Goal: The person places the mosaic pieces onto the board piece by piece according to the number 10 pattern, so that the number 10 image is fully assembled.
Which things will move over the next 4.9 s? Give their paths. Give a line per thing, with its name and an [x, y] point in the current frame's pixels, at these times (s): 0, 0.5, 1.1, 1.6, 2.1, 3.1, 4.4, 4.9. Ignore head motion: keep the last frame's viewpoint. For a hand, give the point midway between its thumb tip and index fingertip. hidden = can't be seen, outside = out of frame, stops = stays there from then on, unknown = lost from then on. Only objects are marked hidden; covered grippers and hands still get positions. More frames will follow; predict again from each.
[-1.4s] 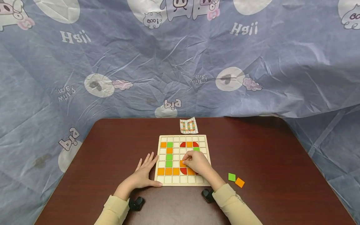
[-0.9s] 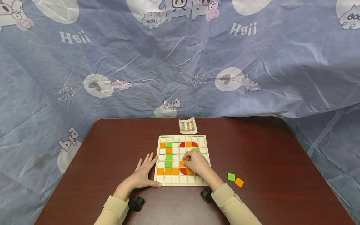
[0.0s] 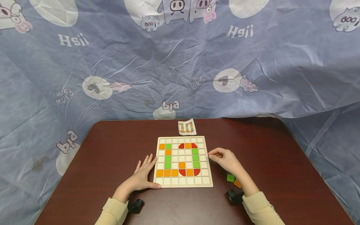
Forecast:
green square tile: [230, 178] [230, 178] [231, 178] [231, 178] [228, 173] [193, 156] [181, 158] [182, 159]
right hand: [213, 156] [230, 167] [232, 178] [233, 179] [230, 175] [197, 155] [185, 157] [187, 155]

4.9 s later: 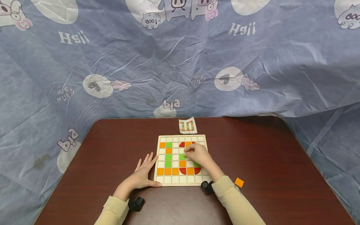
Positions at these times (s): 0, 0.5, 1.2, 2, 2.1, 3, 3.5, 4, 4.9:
orange square tile: [239, 182] [239, 182] [239, 182] [240, 182] [240, 182] [226, 170] [204, 152] [188, 146] [182, 149]
right hand: [188, 153] [202, 151] [233, 169] [239, 182] [239, 183] [228, 169] [207, 151] [191, 144] [185, 149]

